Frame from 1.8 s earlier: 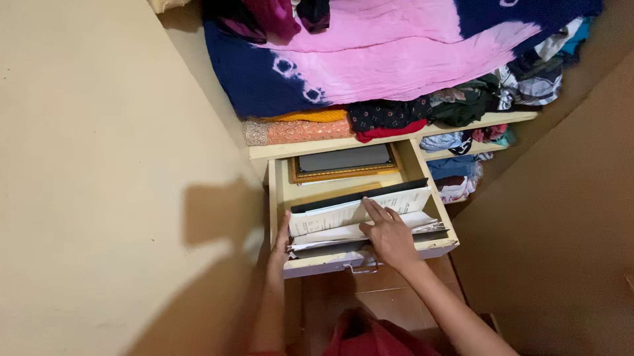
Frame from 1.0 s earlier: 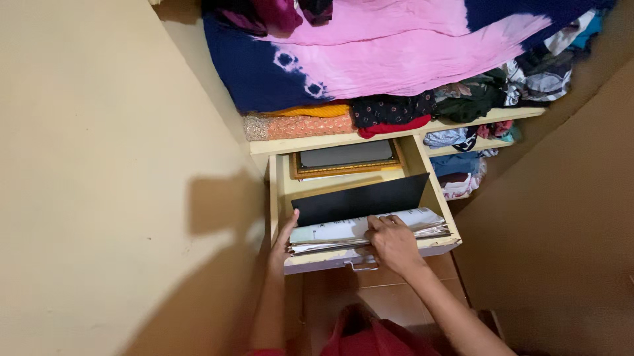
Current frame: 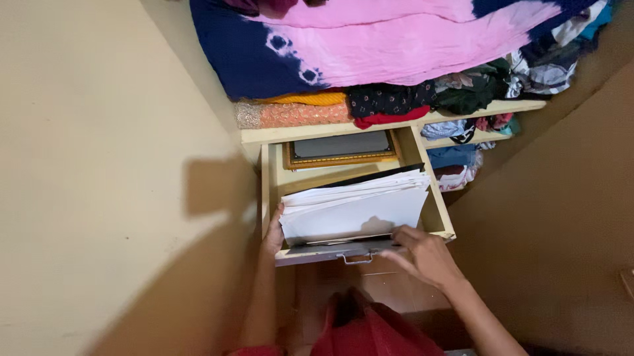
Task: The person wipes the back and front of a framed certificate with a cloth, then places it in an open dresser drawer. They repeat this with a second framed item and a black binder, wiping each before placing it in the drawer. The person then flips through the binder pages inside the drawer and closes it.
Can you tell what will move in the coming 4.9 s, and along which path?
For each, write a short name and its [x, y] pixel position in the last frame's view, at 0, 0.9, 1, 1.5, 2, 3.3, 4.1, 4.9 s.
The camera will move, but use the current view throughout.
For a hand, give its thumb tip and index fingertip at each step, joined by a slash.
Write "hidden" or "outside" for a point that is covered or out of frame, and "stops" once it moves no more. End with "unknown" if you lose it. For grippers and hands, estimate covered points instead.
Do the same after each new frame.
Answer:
black binder with white papers: [352, 212] [355, 219] [354, 220] [355, 219] [354, 224] stops
right hand: [388, 254]/[395, 243] [403, 253]/[401, 248] [410, 238]/[408, 237] [419, 223]/[408, 210] [418, 244]/[413, 242] [397, 238]/[383, 204] [395, 238]/[381, 206] [393, 221]/[381, 202]

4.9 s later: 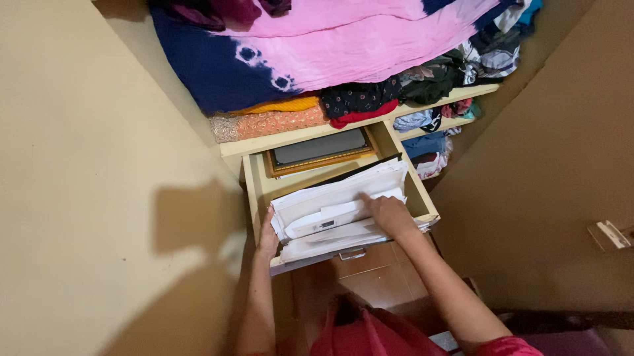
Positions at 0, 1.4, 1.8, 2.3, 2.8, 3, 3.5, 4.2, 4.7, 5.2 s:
left hand: [269, 208]/[280, 202] [297, 217]/[286, 206] [297, 217]/[288, 205] [305, 222]/[289, 207] [304, 221]/[289, 206] [303, 221]/[291, 207] [302, 220]/[288, 205] [291, 210]/[277, 198] [278, 205]/[259, 195] [274, 205]/[262, 195]
right hand: [375, 206]/[362, 189] [350, 223]/[327, 208] [349, 230]/[332, 228] [350, 230]/[334, 226] [354, 232]/[337, 232] [352, 230]/[339, 231] [353, 232]/[338, 232] [350, 232]/[335, 230] [353, 231]/[329, 223] [350, 220]/[330, 187]

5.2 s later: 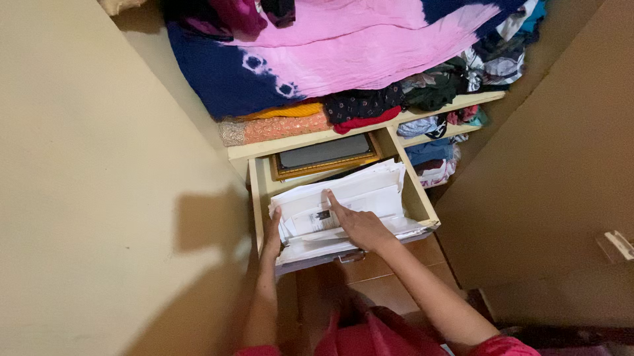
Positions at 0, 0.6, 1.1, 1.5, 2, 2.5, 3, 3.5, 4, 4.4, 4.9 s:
left hand: [278, 208]/[267, 199] [278, 207]/[265, 197] [296, 215]/[278, 201] [297, 216]/[287, 203] [297, 216]/[284, 202] [297, 216]/[286, 201] [295, 215]/[280, 202] stops
right hand: [351, 223]/[332, 190] [352, 223]/[330, 190] [353, 223]/[332, 191] [352, 223]/[332, 195] [352, 222]/[333, 199] [354, 225]/[333, 202] [373, 234]/[366, 229] [370, 229]/[365, 230] [369, 228]/[369, 231] [368, 226]/[373, 226] [374, 228]/[369, 230]

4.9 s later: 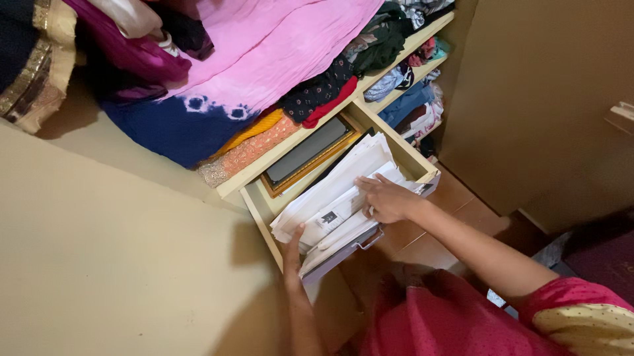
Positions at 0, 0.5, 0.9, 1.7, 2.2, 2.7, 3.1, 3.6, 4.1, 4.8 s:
black binder with white papers: [343, 206] [341, 204] [340, 205] [334, 205] [332, 204] [331, 205] [329, 206] [333, 205] [333, 207] [340, 206]
left hand: [302, 226]/[283, 218] [301, 225]/[283, 216] [288, 225]/[271, 218] [275, 224]/[276, 215] [274, 224]/[276, 214] [272, 225]/[284, 215] [269, 222]/[284, 213] [269, 224]/[283, 216] [269, 225]/[284, 216] [274, 229]/[284, 220]
right hand: [377, 214]/[373, 218] [375, 208]/[367, 201] [369, 208]/[346, 162] [364, 205]/[346, 165] [354, 200]/[340, 166] [360, 211]/[365, 210] [366, 212]/[366, 205] [359, 190]/[349, 162] [376, 212]/[382, 209] [380, 173]/[388, 127]

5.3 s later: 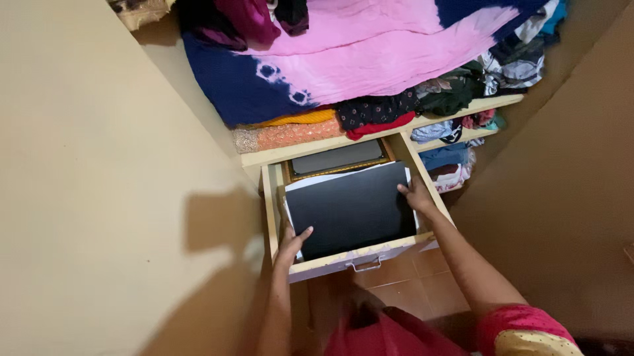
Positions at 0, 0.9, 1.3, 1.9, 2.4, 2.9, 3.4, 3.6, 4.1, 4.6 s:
black binder with white papers: [350, 211] [349, 216] [352, 215] [353, 214] [363, 215] [432, 244] stops
left hand: [312, 227]/[289, 214] [300, 238]/[287, 216] [339, 254]/[337, 213] [348, 243]/[336, 217] [361, 225]/[360, 214] outside outside outside outside outside
right hand: [394, 184]/[406, 183] [377, 217]/[382, 191] [368, 223]/[364, 199] [420, 228]/[413, 211] outside outside outside outside outside outside

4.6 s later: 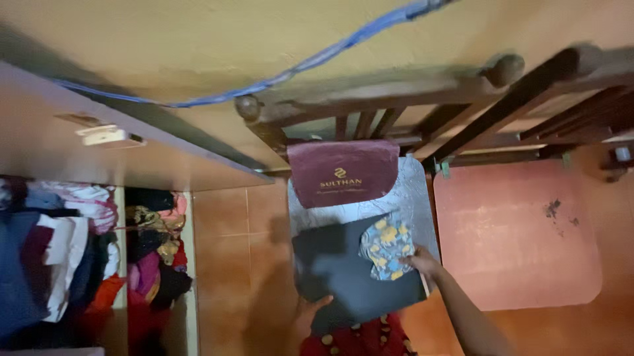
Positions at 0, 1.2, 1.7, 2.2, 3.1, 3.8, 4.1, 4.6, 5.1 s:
black folder with gold logo: [357, 272] outside hidden outside hidden outside outside outside outside
blue and yellow patterned cloth: [386, 248] hidden hidden outside hidden hidden hidden outside outside
left hand: [330, 297]/[318, 285] outside unknown

